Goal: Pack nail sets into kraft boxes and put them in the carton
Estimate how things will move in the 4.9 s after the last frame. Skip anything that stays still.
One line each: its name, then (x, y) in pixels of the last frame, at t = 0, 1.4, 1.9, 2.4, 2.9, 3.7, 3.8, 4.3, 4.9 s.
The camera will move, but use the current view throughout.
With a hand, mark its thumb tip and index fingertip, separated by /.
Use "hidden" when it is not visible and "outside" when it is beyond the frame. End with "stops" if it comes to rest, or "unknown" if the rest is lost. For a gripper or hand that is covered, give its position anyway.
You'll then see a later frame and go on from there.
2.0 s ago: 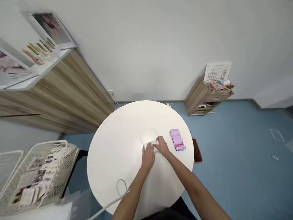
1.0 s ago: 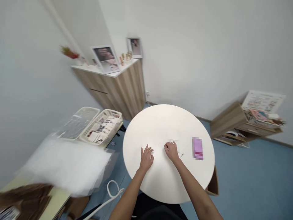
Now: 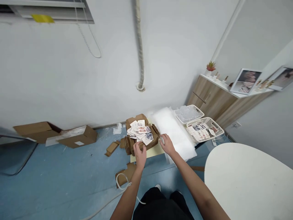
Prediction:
bunch of nail set cards: (140, 131) (139, 131) (138, 128) (144, 113) (200, 114) (203, 127) stops
left hand: (143, 145)/(142, 141) (144, 136)/(133, 134) (144, 134)/(133, 130) (149, 121)/(140, 113) (199, 123)/(196, 112) (172, 126)/(175, 124) (163, 125)/(165, 124) (143, 149)/(140, 138) (138, 135)/(140, 135)
right hand: (161, 140)/(159, 136) (138, 130)/(138, 124) (137, 126)/(139, 119) (145, 111)/(149, 105) (203, 112)/(209, 110) (179, 116)/(180, 113) (169, 117)/(169, 113) (146, 147)/(144, 139) (146, 131)/(146, 133)

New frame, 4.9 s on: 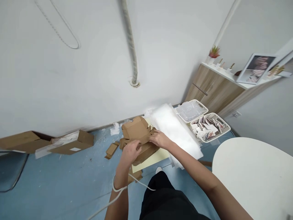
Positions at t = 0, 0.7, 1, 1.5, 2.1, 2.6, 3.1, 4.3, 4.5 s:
kraft mailer box: (139, 137) (266, 179) (263, 201) (264, 198) (263, 195) (259, 194) (264, 199) (261, 196) (259, 195)
left hand: (140, 147)/(143, 146) (253, 194)/(262, 194) (248, 213)/(254, 218) (249, 207)/(251, 209) (249, 205)/(249, 209) (245, 204)/(246, 207) (247, 204)/(267, 200) (251, 208)/(264, 199) (250, 208)/(264, 200)
right hand: (149, 141)/(149, 142) (284, 211)/(268, 198) outside outside (275, 212)/(280, 213) (279, 214)/(284, 216) outside/(286, 219) outside outside

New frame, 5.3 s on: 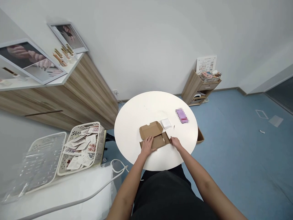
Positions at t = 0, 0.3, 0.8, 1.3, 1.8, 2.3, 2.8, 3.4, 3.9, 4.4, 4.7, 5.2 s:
left hand: (156, 149)/(154, 136) (156, 150)/(154, 136) (157, 150)/(154, 136) (157, 150)/(155, 135) (156, 149)/(156, 135) (144, 147)/(143, 146) (149, 147)/(149, 150) (146, 142)/(146, 143) (142, 146)/(141, 143) (151, 142)/(150, 143) (149, 142)/(148, 143) (146, 142)/(148, 141)
right hand: (171, 136)/(170, 140) (164, 139)/(164, 143) (161, 140)/(164, 139) (166, 140)/(165, 140) (159, 144)/(158, 133) (162, 148)/(156, 135) (162, 147)/(156, 135) (161, 148)/(156, 135) (162, 149)/(156, 135) (162, 148)/(156, 135) (162, 147)/(156, 135) (161, 145)/(155, 133)

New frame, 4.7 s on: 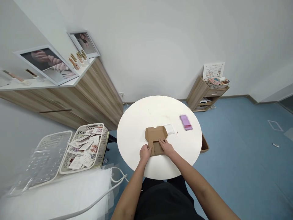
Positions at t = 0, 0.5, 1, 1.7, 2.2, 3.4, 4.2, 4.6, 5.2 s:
white foam-wrapped nail set: (169, 129) (169, 129) (169, 129) (166, 129) (165, 126) (159, 137) (159, 137) hidden hidden
kraft mailer box: (156, 141) (156, 139) (152, 132) (152, 128) (153, 131) (158, 136) (159, 134) (159, 138) (159, 140)
left hand: (150, 148)/(149, 148) (147, 147)/(149, 146) (153, 146)/(150, 133) (151, 141)/(149, 129) (153, 145)/(151, 133) (146, 132)/(144, 131) (150, 130)/(148, 124) (150, 147)/(152, 138) (153, 151)/(152, 141)
right hand: (163, 153)/(158, 140) (162, 152)/(157, 138) (158, 144)/(154, 131) (165, 130)/(169, 126) (165, 127)/(167, 124) unknown

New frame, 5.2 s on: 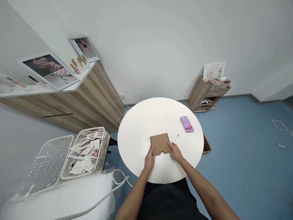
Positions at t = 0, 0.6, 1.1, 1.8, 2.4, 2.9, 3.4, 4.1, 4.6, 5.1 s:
kraft mailer box: (160, 144) (160, 140) (159, 139) (159, 138) (163, 139) (224, 144) (230, 143) (196, 136) (195, 136) (203, 135)
left hand: (154, 155)/(153, 145) (151, 141)/(152, 139) (152, 139)/(151, 137) (151, 143)/(151, 136) (156, 145)/(158, 139) (219, 150)/(220, 143) (221, 146)/(218, 141) (197, 146)/(195, 142) (196, 147)/(194, 142) (209, 142)/(208, 141)
right hand: (173, 152)/(168, 141) (169, 136)/(167, 134) (169, 136)/(167, 133) (169, 141)/(166, 132) (171, 144)/(168, 133) (235, 151)/(234, 138) (241, 145)/(237, 140) (200, 137)/(198, 135) (197, 139)/(196, 135) (207, 137)/(205, 139)

